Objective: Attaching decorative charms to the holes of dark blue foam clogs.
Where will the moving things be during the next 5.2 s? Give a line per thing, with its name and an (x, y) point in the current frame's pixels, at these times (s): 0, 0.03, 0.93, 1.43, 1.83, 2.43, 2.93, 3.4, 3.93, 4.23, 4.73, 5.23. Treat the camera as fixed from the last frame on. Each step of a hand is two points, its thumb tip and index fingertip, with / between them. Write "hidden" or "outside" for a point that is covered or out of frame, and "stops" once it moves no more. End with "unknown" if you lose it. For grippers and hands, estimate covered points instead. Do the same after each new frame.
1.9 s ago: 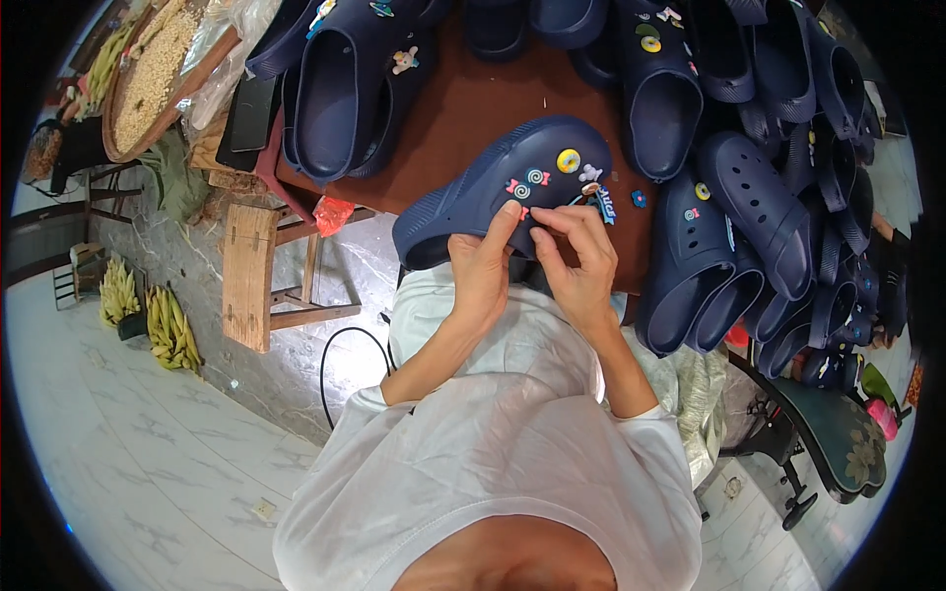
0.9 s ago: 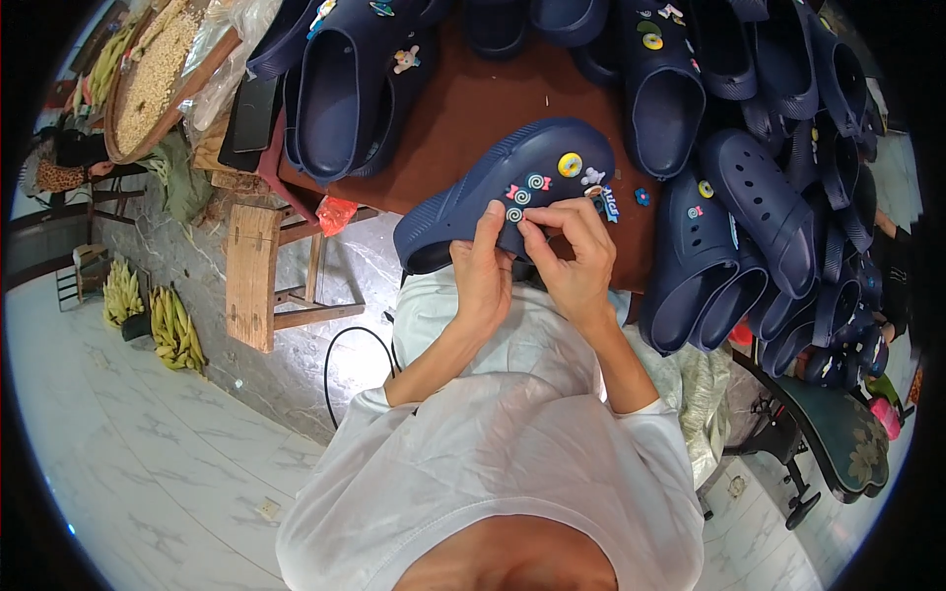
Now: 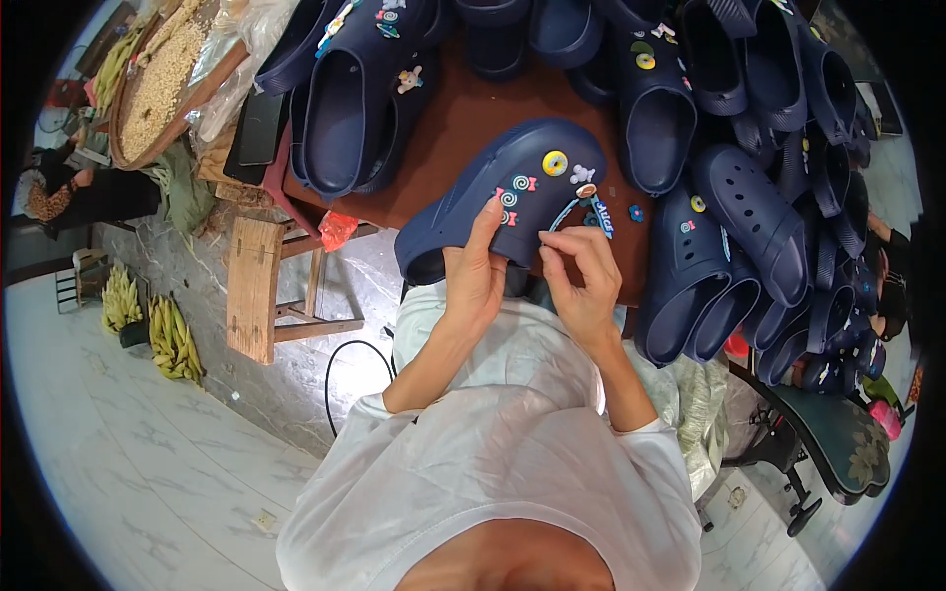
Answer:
navy clog with candy and cartoon charms: (500, 192) (501, 190) (499, 191) (493, 198) (493, 201) (544, 164) (648, 130) (852, 120) hidden (819, 23) (819, 23) hidden
pink and teal swirl candy charm: (506, 217) (507, 216) (526, 213) (515, 200) (507, 191) (496, 177) (575, 138) (825, 49) hidden hidden hidden hidden
left hand: (490, 199)/(485, 185) (489, 199)/(486, 185) (508, 209)/(500, 189) (513, 218)/(500, 193) (512, 219)/(501, 195) (476, 174)/(499, 161) (549, 165)/(593, 165) (589, 226)/(601, 220) (530, 200)/(543, 193) (537, 202)/(550, 195) (541, 205)/(554, 198) (547, 207)/(559, 198)
right hand: (546, 249)/(548, 235) (542, 248)/(544, 233) (535, 226)/(536, 199) (531, 232)/(522, 197) (534, 236)/(529, 203) (506, 275)/(540, 223) (552, 259)/(581, 216) (799, 180)/(785, 159) (831, 38)/(790, 26) (813, 39)/(791, 34) (783, 224)/(803, 220) (761, 238)/(777, 237)

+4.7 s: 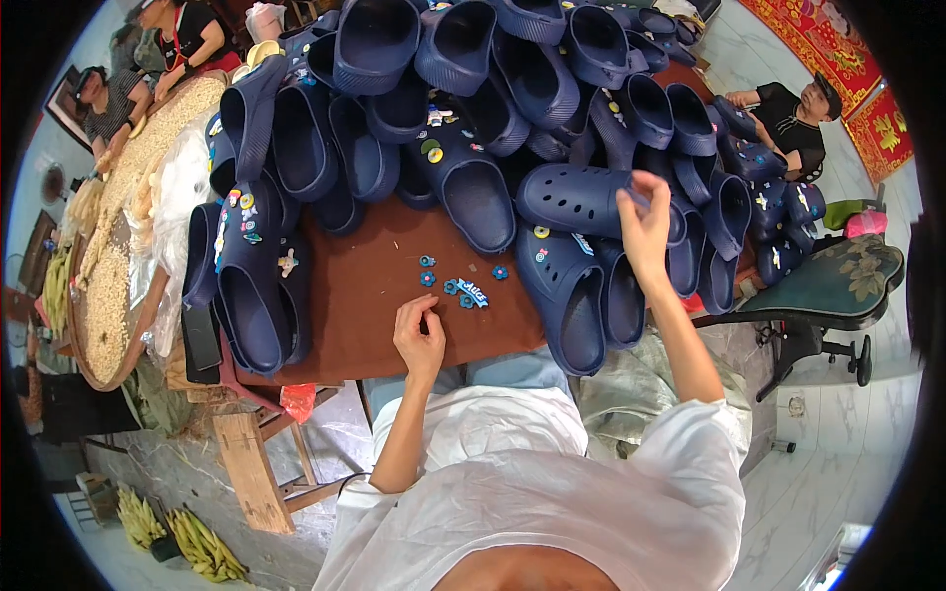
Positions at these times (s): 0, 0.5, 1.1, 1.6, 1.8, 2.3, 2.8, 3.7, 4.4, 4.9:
navy foam clog with holes: (594, 202) (606, 197) (412, 310) (408, 322) (400, 328) (396, 336) (401, 332) (402, 330) (399, 329) (390, 338)
blue Alice name charm: (473, 293) (473, 293) (473, 293) (473, 293) (473, 293) (475, 293) (453, 289) (416, 301) (412, 304) (414, 335)
left hand: (426, 311)/(432, 300) (431, 310)/(435, 299) (353, 340)/(336, 328) (367, 336)/(356, 317) (370, 336)/(355, 315) (380, 362)/(371, 347) (415, 337)/(409, 319) (415, 328)/(419, 316) (415, 328)/(420, 319) (402, 342)/(402, 331)
right hand: (618, 190)/(633, 172) (602, 217)/(621, 204) (449, 333)/(433, 312) (402, 366)/(396, 335) (410, 379)/(390, 363) (492, 306)/(477, 287) (468, 301)/(459, 287) (435, 316)/(421, 299) (433, 322)/(419, 305) (434, 369)/(420, 339)

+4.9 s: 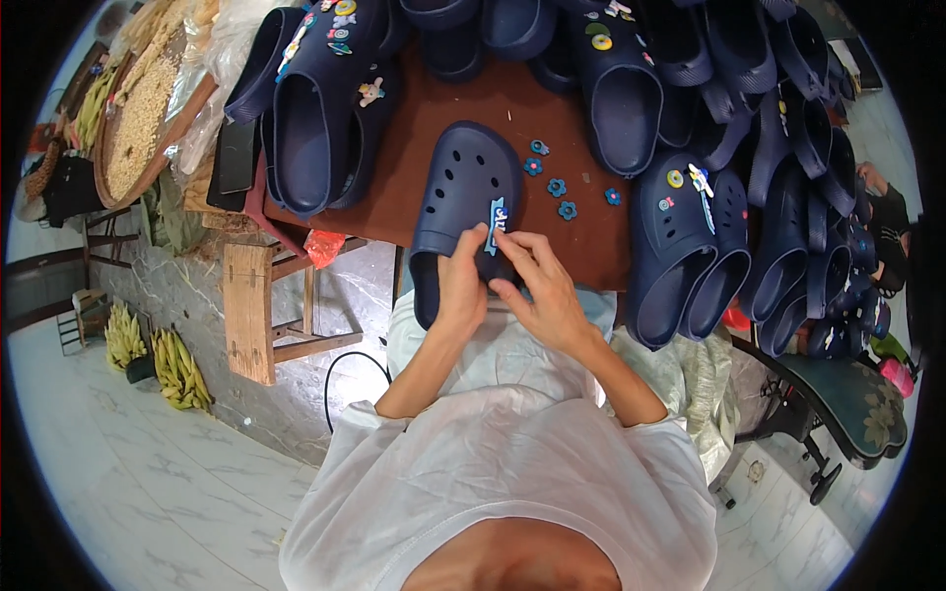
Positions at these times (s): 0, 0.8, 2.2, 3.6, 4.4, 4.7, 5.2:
navy foam clog with holes: (464, 216) (464, 216) (470, 240) (466, 232) (470, 237) (467, 242) (458, 250)
blue Alice name charm: (497, 225) (496, 217) (519, 251) (496, 250) (517, 254) (517, 259) (513, 262)
blue flower charm: (556, 188) (555, 188) (530, 217) (509, 209) (525, 216) (528, 218) (526, 234)
blue flower charm: (568, 210) hidden hidden (556, 187) (529, 186) (530, 195) (534, 213)
left hand: (480, 227)/(482, 213) (481, 217)/(485, 198) (508, 268)/(510, 256) (455, 233)/(469, 204) (486, 242)/(500, 206) (496, 251)/(502, 220) (493, 276)/(502, 263)
right hand: (505, 273)/(505, 233) (569, 202)/(570, 188) (531, 213)/(539, 168) (560, 192)/(564, 178) (535, 197)/(541, 183) (537, 197)/(543, 183) (534, 213)/(540, 166)

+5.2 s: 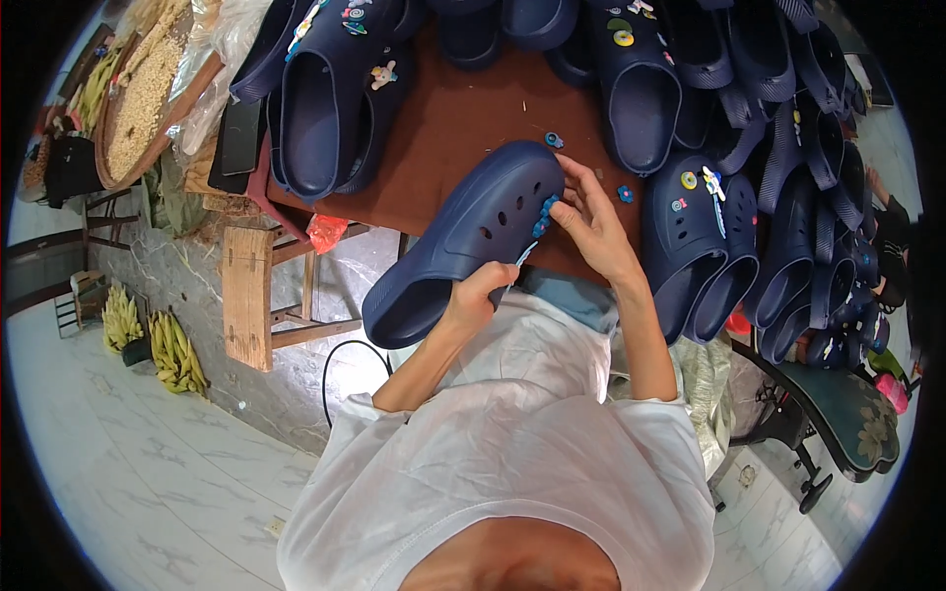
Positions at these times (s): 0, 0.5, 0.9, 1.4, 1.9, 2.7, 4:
blue Alice name charm: (525, 256) (513, 269) (518, 268) (516, 261) (520, 262) (529, 270) (518, 287)
blue flower charm: (540, 228) (536, 234) (538, 230) (534, 221) (538, 223) (550, 239) (552, 256)
blue flower charm: (548, 207) (540, 211) (539, 205) (533, 196) (539, 198) (556, 224) (560, 235)
blue flower charm: (625, 194) (625, 194) (625, 194) (596, 199) (582, 188) (558, 198) (552, 210)
left hand: (502, 269)/(511, 256) (476, 261)/(499, 214) (475, 238)/(498, 211) (470, 236)/(491, 206) (487, 243)/(499, 208) (514, 265)/(515, 233) (488, 262)/(509, 222)
right hand: (547, 206)/(554, 159) (541, 210)/(553, 163) (575, 209)/(587, 182) (607, 205)/(605, 184) (587, 201)/(590, 186) (555, 208)/(564, 182) (552, 214)/(563, 166)

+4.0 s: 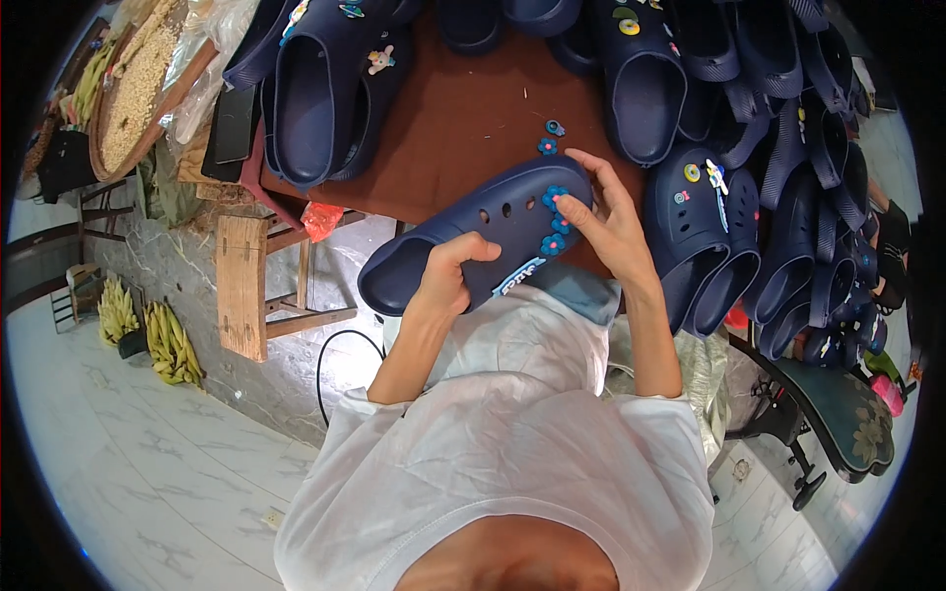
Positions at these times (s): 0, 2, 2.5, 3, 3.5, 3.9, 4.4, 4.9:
navy foam clog with holes: (480, 236) (474, 227) (465, 229) (456, 222) (451, 223) (453, 220) (483, 218) (468, 222)
blue Alice name charm: (517, 276) (504, 262) (514, 259) (510, 257) (511, 257) (512, 257) (513, 257) (501, 254)
blue flower charm: (553, 245) (537, 231) (546, 230) (538, 228) (542, 227) (544, 226) (547, 226) (533, 221)
blue flower charm: (562, 223) (546, 210) hidden hidden hidden hidden (558, 202) (540, 199)
blue flower charm: (554, 198) (533, 188) hidden hidden hidden hidden (548, 178) (529, 176)
blue flower charm: (547, 146) (581, 140) (530, 199) (537, 200) (525, 213) (530, 217) (501, 191) (486, 189)
left hand: (487, 250)/(509, 209) (456, 196)/(485, 197) (485, 203)/(504, 196) (495, 215)/(502, 194) (511, 232)/(512, 204) (515, 235)/(519, 212) (478, 210)/(488, 196) (463, 207)/(474, 195)
right hand: (553, 202)/(566, 153) (578, 148)/(585, 137) (542, 203)/(542, 183) (543, 205)/(549, 188) (531, 215)/(542, 192) (537, 215)/(551, 183) (580, 147)/(578, 137) (569, 130)/(572, 119)

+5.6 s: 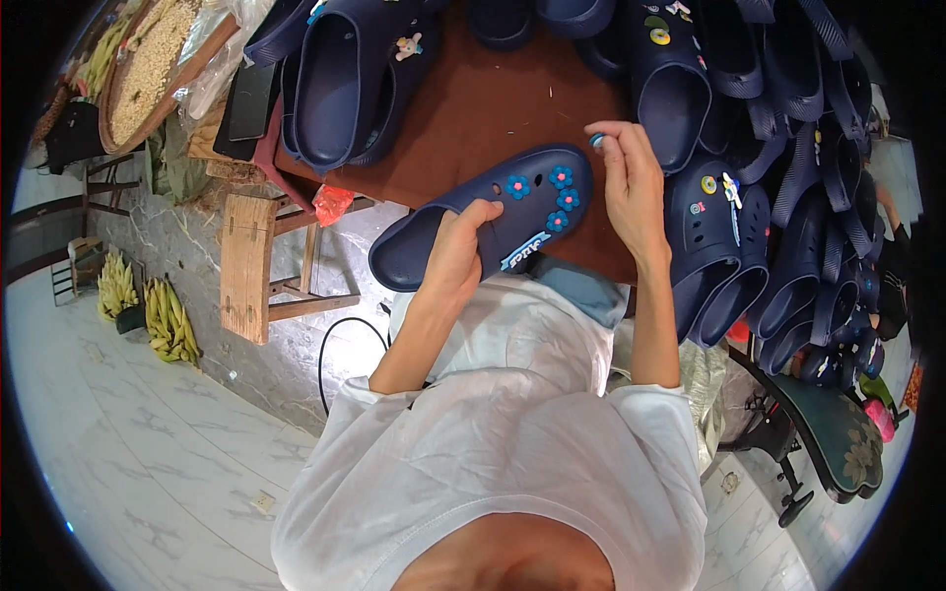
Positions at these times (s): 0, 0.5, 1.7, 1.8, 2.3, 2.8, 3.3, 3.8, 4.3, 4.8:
navy foam clog with holes: (485, 216) (480, 221) (483, 230) (480, 233) (480, 230) (510, 218) (528, 207) (533, 177) (522, 173) (608, 166)
blue Alice name charm: (523, 251) (531, 255) (535, 266) (534, 268) (535, 263) (544, 255) (555, 239) (562, 189) (550, 181) (627, 193)
blue flower charm: (557, 222) (565, 229) (568, 245) (568, 244) (565, 241) (581, 225) (588, 204) (575, 150) (563, 143) (647, 149)
blue flower charm: (568, 199) hidden (583, 229) (581, 229) (579, 230) (584, 205) (589, 181) (567, 127) (555, 119) (646, 119)
blue flower charm: (562, 177) hidden hidden hidden (589, 199) (581, 177) (579, 154) (550, 112) (539, 107) (628, 97)
blue flower charm: (517, 186) (533, 191) (546, 206) (547, 208) (550, 208) (535, 185) (536, 171) (518, 140) (510, 134) (591, 125)
pink and teal swirl candy charm: (597, 142) (555, 193) (568, 200) (568, 201) (569, 197) (555, 176) (554, 158) (527, 123) (515, 117) (599, 104)
left hand: (496, 202)/(508, 193) (515, 211)/(524, 192) (529, 226)/(535, 205) (530, 228)/(536, 206) (531, 228)/(535, 204) (506, 197)/(524, 187) (510, 185)/(531, 174) (508, 159)/(524, 141) (518, 178)/(529, 162) (601, 196)/(605, 168)
right hand: (605, 140)/(596, 133) (561, 194)/(564, 183) (566, 212)/(569, 192) (565, 214)/(569, 193) (565, 207)/(567, 178) (589, 195)/(593, 153) (587, 178)/(592, 151) (550, 228)/(566, 179) (543, 218)/(560, 171) (547, 280)/(620, 224)

